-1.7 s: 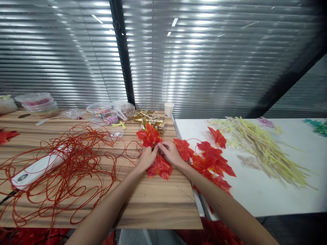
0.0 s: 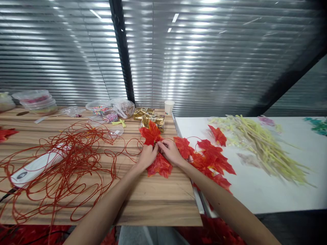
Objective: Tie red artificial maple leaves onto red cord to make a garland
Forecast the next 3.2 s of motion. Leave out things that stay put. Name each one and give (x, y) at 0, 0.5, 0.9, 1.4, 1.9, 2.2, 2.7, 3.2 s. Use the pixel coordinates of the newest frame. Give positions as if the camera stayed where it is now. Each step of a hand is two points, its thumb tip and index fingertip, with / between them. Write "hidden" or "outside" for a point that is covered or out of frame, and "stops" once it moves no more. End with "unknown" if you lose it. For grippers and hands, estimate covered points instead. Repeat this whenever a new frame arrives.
left hand: (157, 144)/(158, 153) (158, 145)/(158, 153) (158, 145)/(158, 153) (158, 145)/(158, 151) (158, 145)/(159, 148) (158, 145)/(159, 150) (158, 144)/(159, 149) (158, 144)/(161, 147)

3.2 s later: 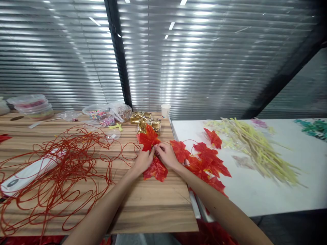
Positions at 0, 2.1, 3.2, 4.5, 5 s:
pair of red maple leaves: (153, 151) (152, 151) (153, 153) (145, 149) (152, 153)
right hand: (155, 145)/(157, 153) (156, 145)/(158, 152) (158, 144)/(160, 153) (163, 143)/(159, 147) (159, 143)/(158, 147)

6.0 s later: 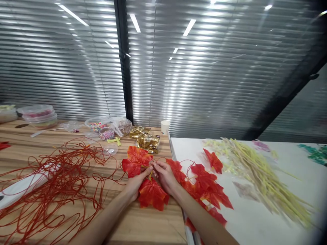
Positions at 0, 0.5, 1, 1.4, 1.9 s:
right hand: (154, 165)/(152, 165) (153, 166)/(151, 170) (151, 165)/(151, 172) (151, 164)/(151, 174) (148, 171)/(147, 172)

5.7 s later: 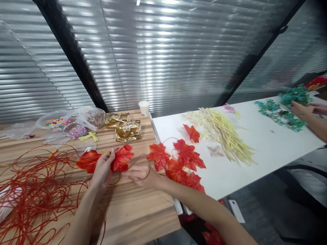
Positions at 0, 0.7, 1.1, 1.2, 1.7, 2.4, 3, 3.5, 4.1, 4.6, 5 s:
pair of red maple leaves: (108, 159) (125, 157) (133, 162) stops
left hand: (117, 150)/(120, 147) (133, 160)/(132, 164) (137, 161)/(137, 160) stops
right hand: (131, 172)/(127, 172) (138, 154)/(137, 156) (139, 153)/(137, 155) (140, 153)/(136, 154) (140, 152)/(136, 154) (138, 154)/(133, 156) (138, 155)/(133, 156) (137, 155)/(133, 158) stops

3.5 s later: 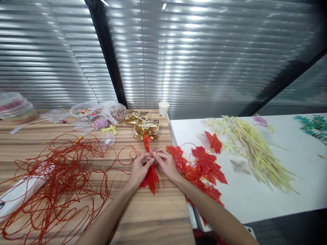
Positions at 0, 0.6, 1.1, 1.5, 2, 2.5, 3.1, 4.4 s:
pair of red maple leaves: (150, 160) (149, 160) (149, 160) (149, 161) (149, 160) (150, 159) (144, 157) (115, 149)
left hand: (155, 160)/(154, 156) (155, 159)/(154, 157) (156, 160)/(154, 157) (155, 159)/(154, 156) (155, 159)/(154, 156) (154, 159)/(156, 156) (148, 154)/(147, 154) (118, 143)/(120, 145)
right hand: (155, 154)/(150, 156) (154, 155)/(150, 158) (154, 154)/(151, 160) (154, 155)/(150, 158) (154, 155)/(149, 157) (155, 153)/(152, 161) (152, 159)/(148, 151) (152, 163)/(146, 158)

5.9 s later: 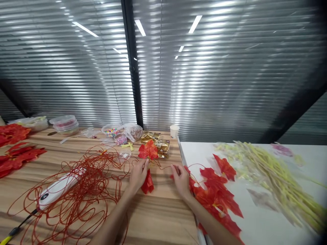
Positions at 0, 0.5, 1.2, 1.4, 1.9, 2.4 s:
red cord garland with maple leaves: (214, 191) (216, 195) (216, 200) (211, 199) (212, 200) (215, 206)
left hand: (149, 163)/(152, 163) (170, 184)/(173, 180) (172, 196)/(174, 191) (161, 213)/(165, 203) (167, 221)/(173, 203) (168, 210)/(172, 200)
right hand: (172, 166)/(171, 168) (176, 165)/(174, 164) (168, 175)/(164, 172) (173, 169)/(170, 166) (167, 176)/(164, 174) (163, 180)/(161, 180)

